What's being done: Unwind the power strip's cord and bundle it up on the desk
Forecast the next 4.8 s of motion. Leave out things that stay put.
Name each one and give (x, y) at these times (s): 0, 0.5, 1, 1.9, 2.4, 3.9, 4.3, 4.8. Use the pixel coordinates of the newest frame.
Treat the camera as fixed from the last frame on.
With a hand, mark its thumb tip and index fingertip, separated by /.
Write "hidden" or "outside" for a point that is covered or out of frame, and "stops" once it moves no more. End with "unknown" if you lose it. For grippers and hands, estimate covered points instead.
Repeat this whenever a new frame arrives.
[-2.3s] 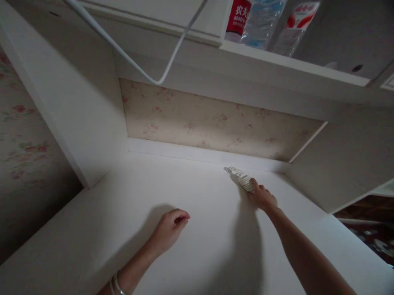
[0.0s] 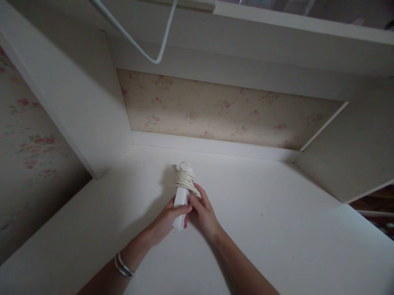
white power strip with blue sockets and cord: (183, 193) (188, 197) (190, 202) (203, 216) (196, 203) (194, 200) (188, 195) (189, 194)
left hand: (191, 206)/(192, 203) (192, 208)/(192, 203) (192, 214)/(192, 211) (192, 240)/(198, 220) (187, 225)/(192, 207) (187, 221)/(192, 203) (186, 212)/(186, 197) (187, 211)/(188, 196)
right hand: (192, 197)/(192, 185) (197, 195)/(196, 195) (215, 187)/(212, 195) (231, 181)/(228, 184) (228, 182)/(229, 184) (210, 186)/(211, 189) (235, 181)/(229, 183) (208, 187)/(200, 194)

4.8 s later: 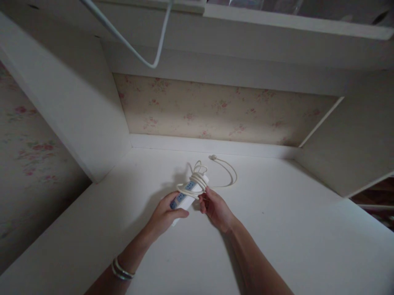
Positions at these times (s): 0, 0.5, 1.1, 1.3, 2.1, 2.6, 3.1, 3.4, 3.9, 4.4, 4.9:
white power strip with blue sockets and cord: (189, 195) (204, 212) (185, 200) (176, 190) (181, 188) (187, 194) (178, 196) (169, 186) (183, 191) (193, 204) (196, 211)
left hand: (188, 212)/(189, 197) (189, 241)/(202, 213) (184, 212)/(186, 198) (178, 200)/(177, 192) (179, 204)/(178, 192) (177, 213)/(184, 195) (177, 207)/(180, 198) (171, 193)/(170, 186) (184, 206)/(184, 189) (184, 225)/(191, 199) (186, 231)/(193, 207)
right hand: (208, 187)/(201, 195) (205, 193)/(195, 192) (225, 182)/(225, 185) (210, 188)/(211, 191) (203, 198)/(202, 195) (203, 192)/(204, 189) (246, 180)/(244, 181) (211, 186)/(203, 184) (197, 196)/(187, 202) (204, 192)/(200, 190) (225, 182)/(223, 179)

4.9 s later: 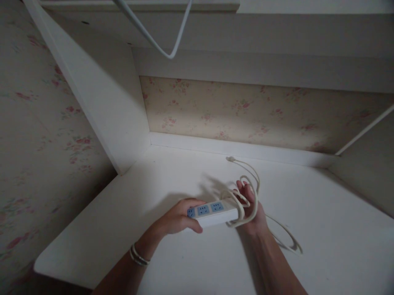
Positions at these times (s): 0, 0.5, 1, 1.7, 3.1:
white power strip with blue sockets and cord: (212, 213) (200, 193) (201, 196) (198, 194) (197, 194)
left hand: (202, 231)/(209, 208) (197, 205)/(198, 190) (195, 210)/(201, 194) (194, 205)/(198, 194) (188, 208)/(198, 194)
right hand: (244, 187)/(242, 183) (244, 187)/(236, 182) (222, 192)/(221, 197) (256, 185)/(252, 186) (220, 197)/(219, 195)

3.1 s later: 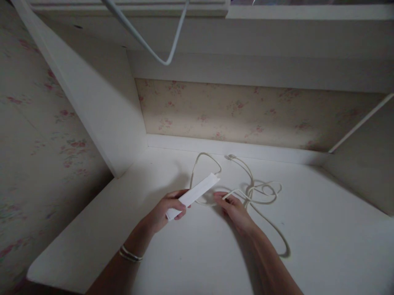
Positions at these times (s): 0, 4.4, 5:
white power strip with blue sockets and cord: (194, 194) (130, 190) (130, 193)
left hand: (185, 209)/(195, 195) (207, 178)/(211, 185) (210, 200)/(215, 217)
right hand: (217, 196)/(216, 195) (351, 206)/(338, 214) (208, 181)/(202, 189)

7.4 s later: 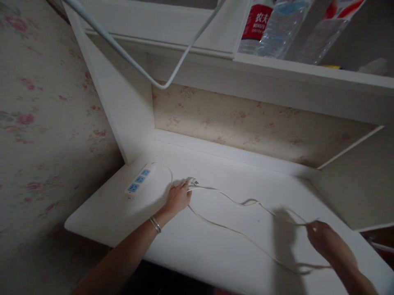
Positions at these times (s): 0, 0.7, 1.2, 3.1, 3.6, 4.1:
white power strip with blue sockets and cord: (140, 179) (140, 182) (140, 185) (131, 178) stops
left hand: (191, 191)/(191, 181) (189, 206)/(193, 194) (179, 183)/(181, 181) (172, 176)/(172, 170) (172, 174)/(172, 180) (172, 175)/(171, 182)
right hand: (298, 222)/(297, 224) (213, 195)/(211, 194) (242, 188)/(239, 185) unknown

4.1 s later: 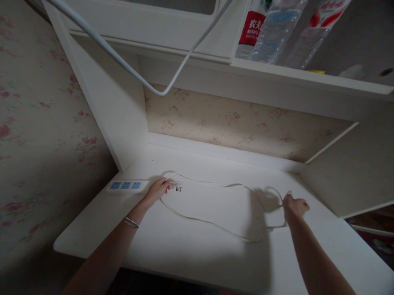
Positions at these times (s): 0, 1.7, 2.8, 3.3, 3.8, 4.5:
white power strip with blue sockets and cord: (127, 186) (126, 195) (118, 195) stops
left hand: (171, 180)/(170, 188) (175, 181)/(175, 184) (182, 167)/(179, 172) (159, 157)/(159, 163) (174, 174)/(183, 166) (198, 182)/(206, 170)

